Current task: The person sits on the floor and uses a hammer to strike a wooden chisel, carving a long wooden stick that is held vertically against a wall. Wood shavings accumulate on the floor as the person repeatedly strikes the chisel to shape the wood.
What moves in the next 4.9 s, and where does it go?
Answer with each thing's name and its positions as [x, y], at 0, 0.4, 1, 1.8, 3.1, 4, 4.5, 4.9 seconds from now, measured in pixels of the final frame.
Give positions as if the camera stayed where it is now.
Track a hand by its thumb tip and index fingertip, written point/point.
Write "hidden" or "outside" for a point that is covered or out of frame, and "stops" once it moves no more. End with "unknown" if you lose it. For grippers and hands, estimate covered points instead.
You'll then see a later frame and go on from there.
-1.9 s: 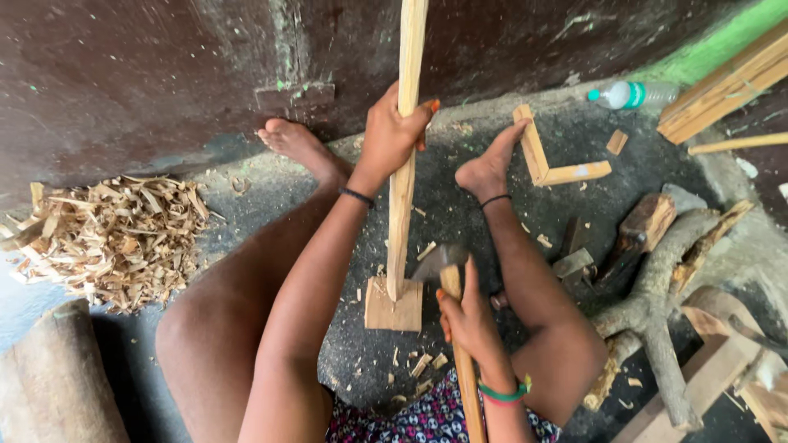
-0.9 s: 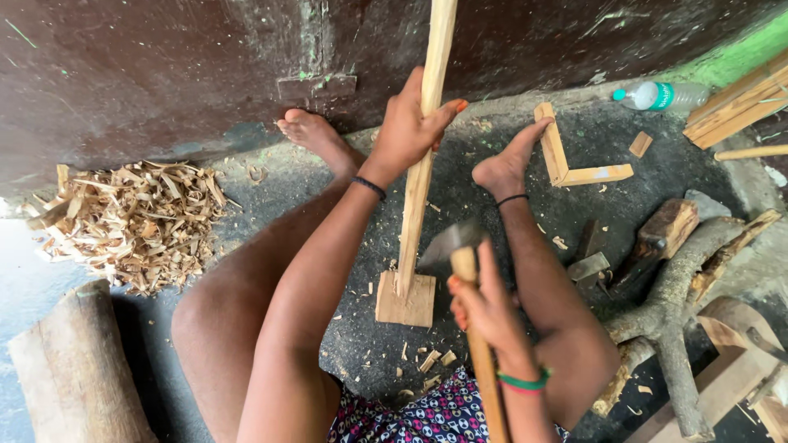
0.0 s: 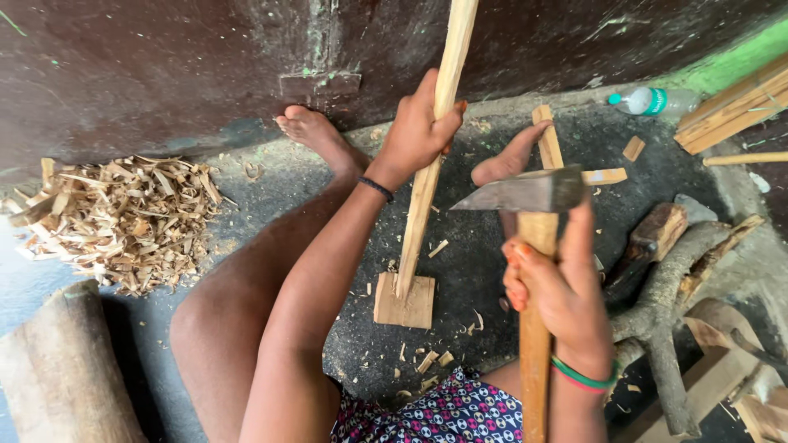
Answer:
wooden-handled adze hammer: [536, 283] [467, 303] [454, 303] [445, 315] [463, 320] [444, 328] [490, 321] [460, 330]
right hand: [515, 248]/[556, 188] [448, 264]/[471, 211] [439, 270]/[461, 217] [433, 280]/[454, 231] [443, 275]/[468, 232] [427, 284]/[446, 243] [471, 287]/[496, 255] [445, 291]/[470, 254]

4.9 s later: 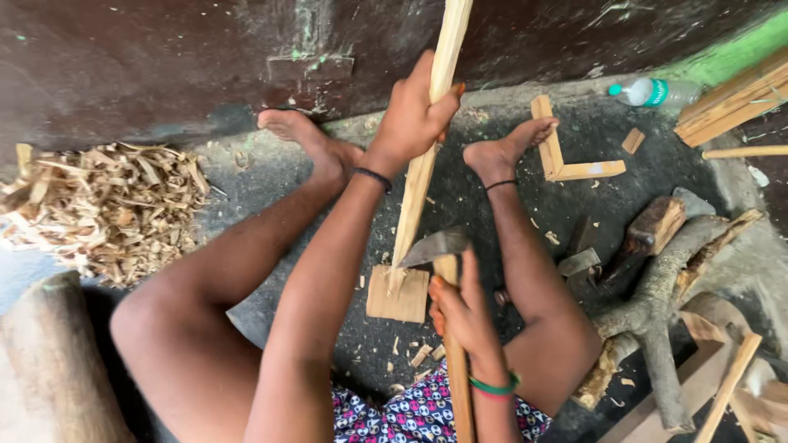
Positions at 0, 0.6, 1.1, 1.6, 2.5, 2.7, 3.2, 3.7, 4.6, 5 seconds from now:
wooden-handled adze hammer: [452, 320] [432, 339] [466, 323] [482, 315] [479, 316] [428, 333] [488, 317] [443, 327] [459, 329] [432, 332]
left hand: [460, 86]/[453, 66] [452, 82]/[447, 56] [452, 82]/[446, 66] [456, 81]/[445, 67] [451, 80]/[440, 68] [452, 80]/[443, 64] [451, 81]/[442, 67] [452, 77]/[442, 64] [444, 77]/[435, 66] [447, 87]/[434, 76]
right hand: [438, 281]/[463, 243] [413, 295]/[430, 258] [447, 282]/[464, 257] [470, 272]/[494, 234] [464, 277]/[481, 247] [411, 291]/[422, 257] [474, 276]/[494, 247] [428, 285]/[446, 251] [444, 287]/[461, 248] [415, 298]/[428, 262]

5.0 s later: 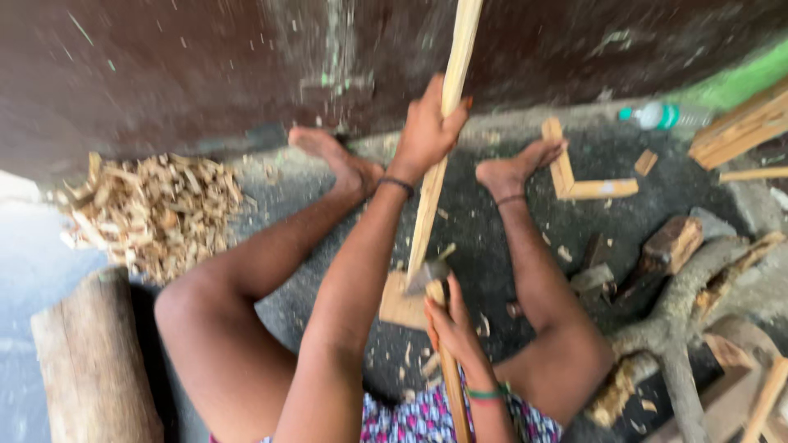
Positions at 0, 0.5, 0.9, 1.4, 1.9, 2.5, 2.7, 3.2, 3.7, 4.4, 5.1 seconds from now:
long pale wooden stick: [441, 148] [439, 146] [437, 148] [439, 137] [438, 134] [449, 126] [444, 134] [445, 141] [449, 134] [453, 129] [452, 137]
wooden-handled adze hammer: [443, 335] [460, 325] [454, 328] [444, 333] [448, 327] [452, 322] [484, 311] [483, 283] [544, 265] [485, 277] [559, 264]
left hand: [467, 100]/[456, 90] [471, 85]/[459, 79] [468, 89]/[458, 79] [468, 92]/[459, 80] [471, 84]/[468, 69] [504, 70]/[485, 50] [506, 75]/[484, 49] [490, 68]/[472, 35] [489, 64]/[469, 44] [496, 64]/[479, 53] [500, 62]/[490, 59]
right hand: [428, 300]/[442, 267] [443, 286]/[459, 257] [439, 293]/[459, 257] [429, 297]/[446, 263] [435, 298]/[452, 261] [438, 296]/[456, 257] [468, 278]/[486, 240] [472, 234]/[490, 198] [537, 221]/[556, 183] [469, 229]/[488, 187] [556, 206]/[574, 175]

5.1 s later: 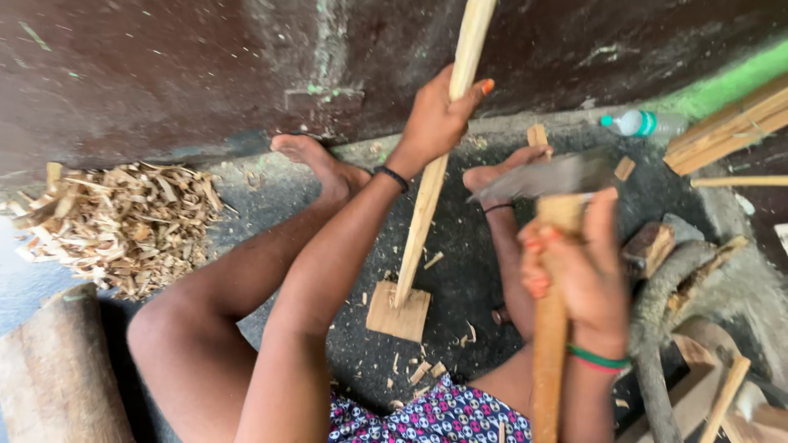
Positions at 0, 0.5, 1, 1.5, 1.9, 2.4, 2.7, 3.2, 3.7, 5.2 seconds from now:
wooden-handled adze hammer: [553, 283] [493, 293] [551, 281] [520, 289] [470, 300] [570, 276] [476, 301] [594, 272] [483, 301] [453, 324]
left hand: [485, 84]/[474, 80] [476, 88]/[471, 83] [468, 90]/[465, 87] [472, 87]/[466, 86] [474, 91]/[469, 90] [474, 92]/[470, 94] [481, 94]/[477, 93] [480, 95]/[474, 96] [476, 92]/[472, 96] [473, 90]/[468, 90]
right hand: [547, 226]/[562, 194] [473, 239]/[486, 197] [550, 226]/[542, 216] [508, 238]/[542, 184] [451, 247]/[456, 234] [577, 221]/[568, 199] [460, 243]/[465, 228] [597, 221]/[600, 189] [462, 245]/[477, 196] [430, 280]/[443, 234]

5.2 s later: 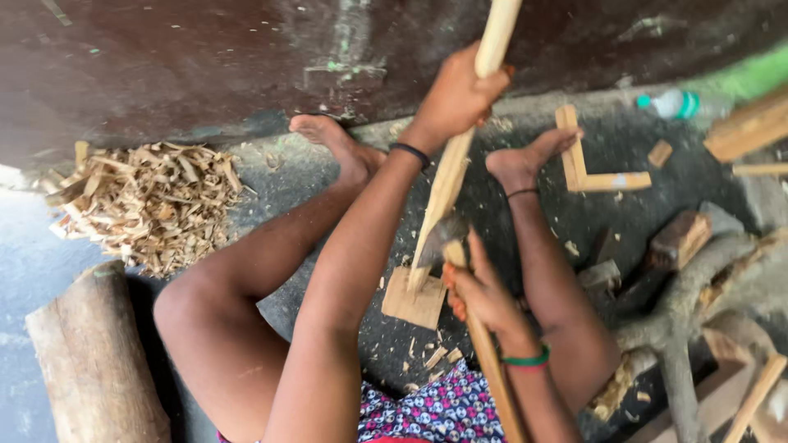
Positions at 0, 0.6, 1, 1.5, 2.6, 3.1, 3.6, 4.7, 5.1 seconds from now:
long pale wooden stick: [457, 148] [463, 141] [464, 140] [474, 136] [462, 146] [458, 151] stops
wooden-handled adze hammer: [474, 314] [493, 295] [561, 276] [489, 292] [608, 262] [499, 297] [507, 300] [507, 308] [580, 332]
left hand: [508, 70]/[502, 71] [511, 72]/[509, 72] [511, 70]/[504, 71] [519, 77]/[515, 78] [510, 73]/[503, 76] [505, 76]/[502, 81] [513, 70]/[505, 74] [508, 84]/[502, 89] [512, 76]/[504, 79]
right hand: [452, 269]/[467, 223] [491, 233]/[494, 213] [557, 212]/[575, 180] [471, 247]/[489, 200] [617, 207]/[602, 189] [482, 243]/[501, 195] [495, 248]/[498, 241] [490, 253]/[501, 218] [557, 263]/[554, 238]

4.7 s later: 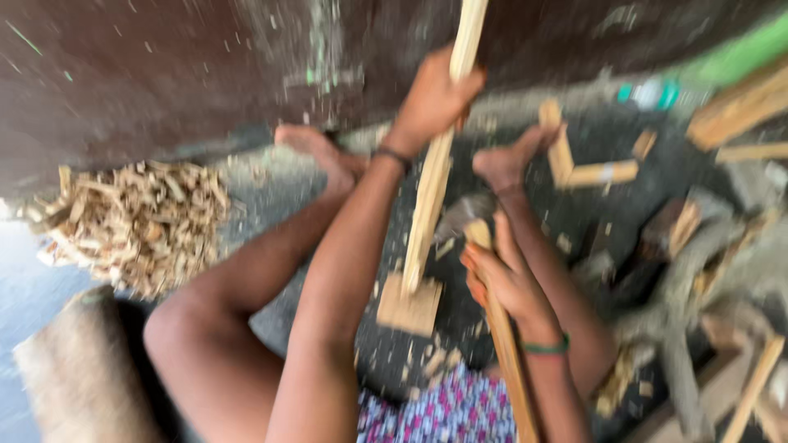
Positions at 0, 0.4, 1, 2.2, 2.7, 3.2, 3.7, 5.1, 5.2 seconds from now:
long pale wooden stick: [440, 150] [441, 148] [447, 144] [442, 132] [437, 139] [434, 143] stops
wooden-handled adze hammer: [495, 299] [565, 318] [582, 307] [454, 311] [597, 332] [485, 304] [463, 318] [562, 319] [511, 315]
left hand: [483, 77]/[478, 83] [487, 69]/[479, 72] [490, 67]/[483, 68] [487, 54]/[477, 54] [478, 60]/[469, 60] [476, 60]/[469, 54] [479, 54]/[471, 48] [483, 59]/[474, 58] [483, 59]/[474, 57]
right hand: [475, 245]/[484, 211] [539, 252]/[536, 228] [592, 273]/[580, 260] [434, 267]/[444, 234] [528, 276]/[525, 281] [473, 261]/[495, 226] [455, 275]/[455, 250] [549, 279]/[535, 268] [501, 285]/[495, 271]

